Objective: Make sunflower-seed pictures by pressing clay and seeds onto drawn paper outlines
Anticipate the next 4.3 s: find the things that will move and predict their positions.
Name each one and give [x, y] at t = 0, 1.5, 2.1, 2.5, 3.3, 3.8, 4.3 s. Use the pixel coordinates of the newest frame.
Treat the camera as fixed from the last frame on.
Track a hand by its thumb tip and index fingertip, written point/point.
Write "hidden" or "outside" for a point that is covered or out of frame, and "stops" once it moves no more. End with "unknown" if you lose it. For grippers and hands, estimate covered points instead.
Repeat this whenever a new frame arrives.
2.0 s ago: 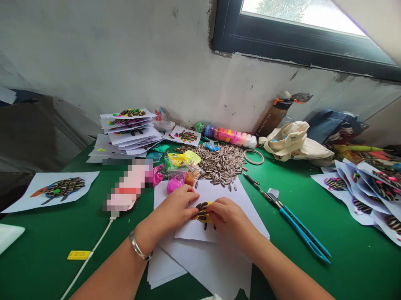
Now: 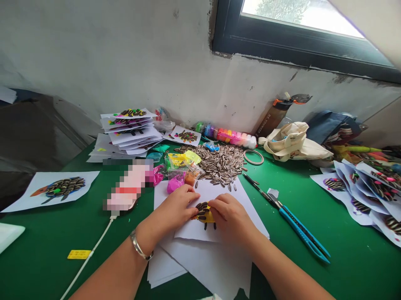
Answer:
sunflower seed: hidden hidden [221, 208] [212, 212] [207, 212] stops
right hand: [213, 207]/[209, 214] [211, 186]/[207, 188] [220, 208]/[216, 205] [218, 213]/[212, 216] [212, 214]/[208, 216] stops

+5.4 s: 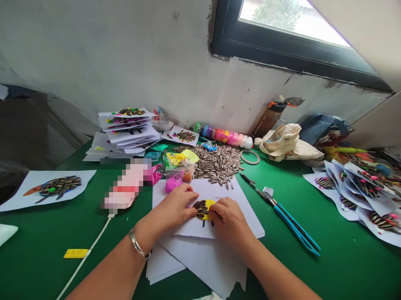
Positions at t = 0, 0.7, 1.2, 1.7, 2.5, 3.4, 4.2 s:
left hand: [196, 210]/[201, 201] [196, 210]/[201, 202] [198, 209]/[200, 204] [197, 207]/[200, 203] [193, 201]/[199, 200] [196, 211]/[200, 202] [196, 211]/[201, 201]
right hand: [212, 210]/[211, 216] [210, 208]/[210, 216] [221, 188]/[215, 190] [217, 182]/[214, 185] [216, 215]/[208, 214] [213, 214]/[209, 214] [209, 215]/[205, 217]

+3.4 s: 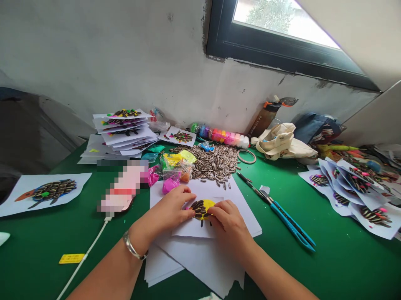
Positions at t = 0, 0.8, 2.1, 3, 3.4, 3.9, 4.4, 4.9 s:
left hand: [194, 211]/[198, 202] [194, 211]/[199, 201] [198, 214]/[199, 205] [185, 198]/[192, 196] [185, 205]/[190, 209] [184, 207]/[188, 212] [183, 208]/[185, 217] [183, 211]/[187, 219]
right hand: [211, 214]/[206, 214] [207, 215]/[203, 217] [212, 212]/[210, 216] [210, 216]/[203, 212] [198, 228]/[192, 216] [194, 226]/[189, 213] [190, 223]/[187, 212] [206, 211]/[200, 205]

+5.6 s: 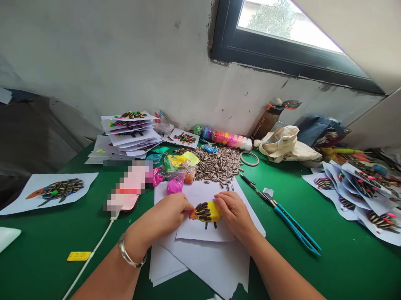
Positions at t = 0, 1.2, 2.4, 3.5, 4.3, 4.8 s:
left hand: [187, 212]/[194, 218] [194, 209]/[195, 214] [189, 210]/[195, 217] [193, 206]/[196, 211] [196, 208]/[194, 215] [196, 208]/[193, 216]
right hand: [218, 199]/[212, 200] [218, 198]/[212, 203] [218, 198]/[213, 205] [220, 199]/[215, 205] [230, 189]/[224, 186] [224, 187]/[218, 189]

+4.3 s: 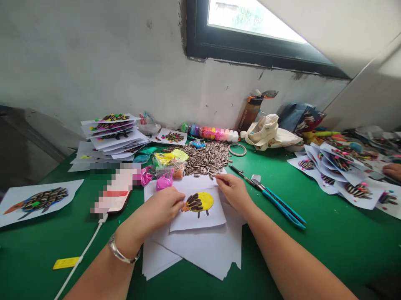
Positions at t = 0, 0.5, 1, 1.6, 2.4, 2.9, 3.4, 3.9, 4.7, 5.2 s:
sunflower seed: hidden hidden [211, 173] [201, 194] stops
left hand: [186, 201]/[184, 208] [185, 201]/[183, 210] [185, 201]/[187, 204] [187, 197]/[192, 202] [188, 199]/[193, 204] [187, 199]/[192, 204] [187, 201]/[191, 205] [188, 202]/[192, 207] stops
right hand: [219, 180]/[213, 179] [213, 179]/[208, 182] [215, 177]/[211, 181] [208, 192]/[201, 193] [206, 192]/[200, 196] [208, 191]/[204, 195] [209, 192]/[203, 196] [210, 190]/[200, 191] [218, 179]/[216, 183] [213, 176]/[210, 180]

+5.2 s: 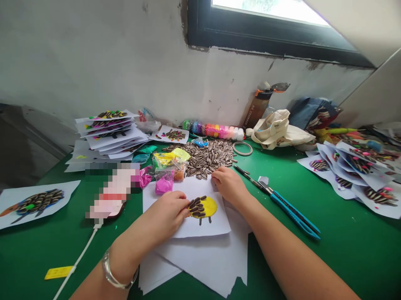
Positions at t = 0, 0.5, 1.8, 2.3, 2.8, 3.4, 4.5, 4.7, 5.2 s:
sunflower seed: hidden [214, 175] [204, 200] [206, 199] [204, 202] [204, 202] hidden hidden hidden
sunflower seed: hidden hidden hidden hidden hidden [224, 177] [206, 204] stops
right hand: [216, 177]/[213, 182] [221, 180]/[215, 182] [211, 200]/[209, 206] [211, 199]/[208, 202] [211, 199]/[211, 205] [230, 178]/[224, 179] [213, 205]/[208, 210] stops

